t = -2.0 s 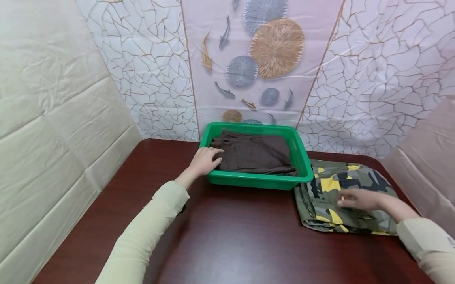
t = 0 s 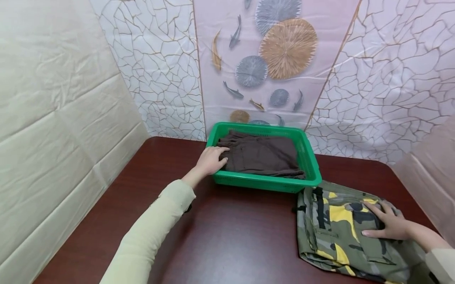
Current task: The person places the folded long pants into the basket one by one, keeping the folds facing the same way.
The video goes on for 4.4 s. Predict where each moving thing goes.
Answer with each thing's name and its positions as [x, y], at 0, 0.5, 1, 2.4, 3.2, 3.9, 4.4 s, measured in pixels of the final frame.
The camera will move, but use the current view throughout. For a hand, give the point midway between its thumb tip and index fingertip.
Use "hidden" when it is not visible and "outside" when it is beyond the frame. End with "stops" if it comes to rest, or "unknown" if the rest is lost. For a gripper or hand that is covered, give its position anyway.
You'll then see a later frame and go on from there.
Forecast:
folded camouflage pants with yellow patches: [359, 230] [359, 237] hidden [303, 237] [268, 233] stops

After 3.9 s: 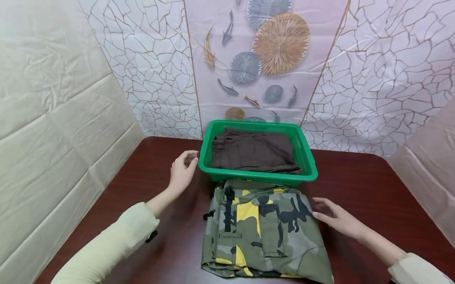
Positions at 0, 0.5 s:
left hand: [204, 155] [201, 169]
right hand: [315, 205] [325, 207]

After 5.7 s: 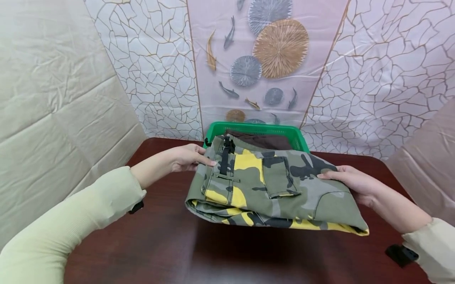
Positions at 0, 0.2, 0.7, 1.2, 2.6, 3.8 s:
folded camouflage pants with yellow patches: [274, 183] [270, 174] [266, 158] [262, 146] [257, 151] [256, 150]
left hand: [218, 158] [216, 152] [217, 138] [221, 129] [225, 134] [251, 160]
right hand: [321, 178] [319, 172] [312, 155] [302, 141] [298, 140] [276, 163]

